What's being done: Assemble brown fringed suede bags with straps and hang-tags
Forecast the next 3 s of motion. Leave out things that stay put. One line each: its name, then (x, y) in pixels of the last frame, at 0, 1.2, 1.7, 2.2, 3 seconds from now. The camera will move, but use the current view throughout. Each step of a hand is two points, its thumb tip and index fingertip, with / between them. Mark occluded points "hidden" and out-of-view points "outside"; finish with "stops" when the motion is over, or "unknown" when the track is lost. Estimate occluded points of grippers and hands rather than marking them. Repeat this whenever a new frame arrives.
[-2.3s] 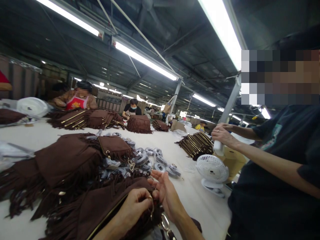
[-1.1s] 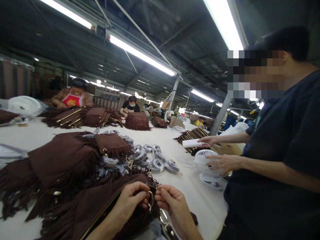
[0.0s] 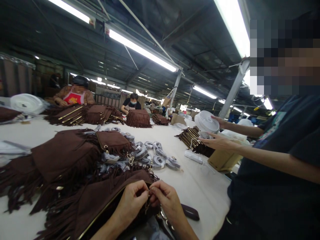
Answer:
brown fringed suede bag: (101, 204) (103, 204) (120, 202) (118, 195) (117, 204)
left hand: (148, 192)/(147, 199) (135, 204)/(148, 198) (109, 191)/(110, 196) (94, 227)/(113, 209) outside
right hand: (151, 186)/(150, 192) outside unknown

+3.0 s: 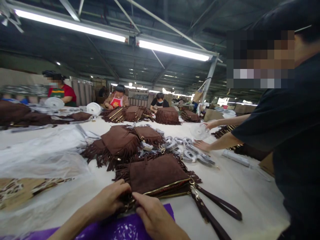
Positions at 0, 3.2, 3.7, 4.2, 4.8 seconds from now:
brown fringed suede bag: (155, 175) (154, 174) (154, 174) (154, 174) (151, 169)
brown cardboard hang-tag: hidden (203, 178) hidden hidden (205, 198)
left hand: (119, 206)/(127, 200) (179, 203)/(171, 210) unknown
right hand: (139, 213)/(128, 201) (203, 180)/(198, 185) unknown

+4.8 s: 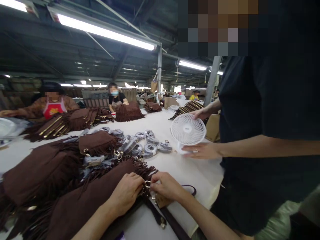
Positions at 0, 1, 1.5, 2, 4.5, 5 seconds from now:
brown fringed suede bag: (90, 201) (106, 183) (104, 183) (103, 183) (80, 194) (101, 178)
brown cardboard hang-tag: (162, 199) hidden hidden hidden (165, 183) (158, 187)
right hand: (154, 187)/(152, 190) (145, 188)/(148, 190) unknown

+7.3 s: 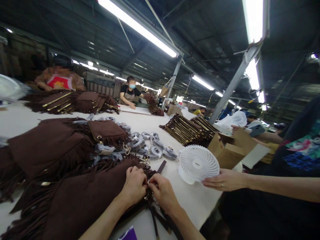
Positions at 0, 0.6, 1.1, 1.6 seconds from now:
brown fringed suede bag: (85, 200) (99, 190) (89, 197) (90, 195)
left hand: (143, 186)/(146, 188) (143, 177)/(145, 183) (141, 165)/(141, 170) (149, 180)/(150, 184)
right hand: (151, 185)/(148, 187) (150, 186)/(147, 185) (149, 177)/(147, 178) (148, 174)/(148, 177)

